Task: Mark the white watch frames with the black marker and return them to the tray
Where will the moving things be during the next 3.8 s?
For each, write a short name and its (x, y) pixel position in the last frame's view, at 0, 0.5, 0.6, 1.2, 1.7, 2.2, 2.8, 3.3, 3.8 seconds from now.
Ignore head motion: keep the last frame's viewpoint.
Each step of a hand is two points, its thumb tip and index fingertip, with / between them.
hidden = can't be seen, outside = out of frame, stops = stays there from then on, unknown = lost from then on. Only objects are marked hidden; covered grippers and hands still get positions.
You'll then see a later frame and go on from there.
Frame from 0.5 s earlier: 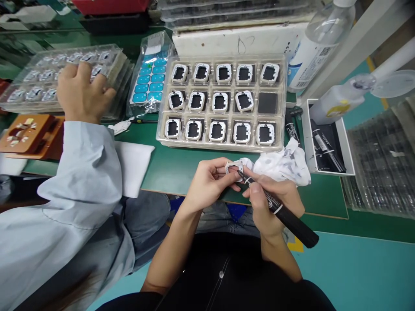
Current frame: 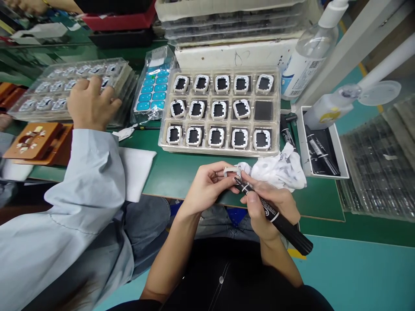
black marker: (276, 216) (274, 214) (274, 213) (273, 216) (272, 221) (275, 217) (268, 214) (267, 214) (270, 210)
white watch frame: (232, 173) (235, 173) (235, 174) (231, 173) (232, 173) (235, 173) (236, 173) (230, 175) (256, 112)
left hand: (252, 182)/(241, 176) (251, 179)/(242, 182) (251, 181)/(242, 182) (248, 179)/(236, 181) (249, 179)/(237, 180) (251, 179)/(237, 183) (243, 178)/(233, 188) (241, 180)/(237, 179) (265, 108)/(249, 107)
right hand: (245, 192)/(249, 198) (246, 190)/(252, 194) (247, 191)/(253, 195) (243, 193)/(251, 192) (245, 195)/(250, 193) (246, 190)/(251, 193) (244, 186)/(245, 188) (244, 190)/(250, 192) (253, 190)/(261, 192)

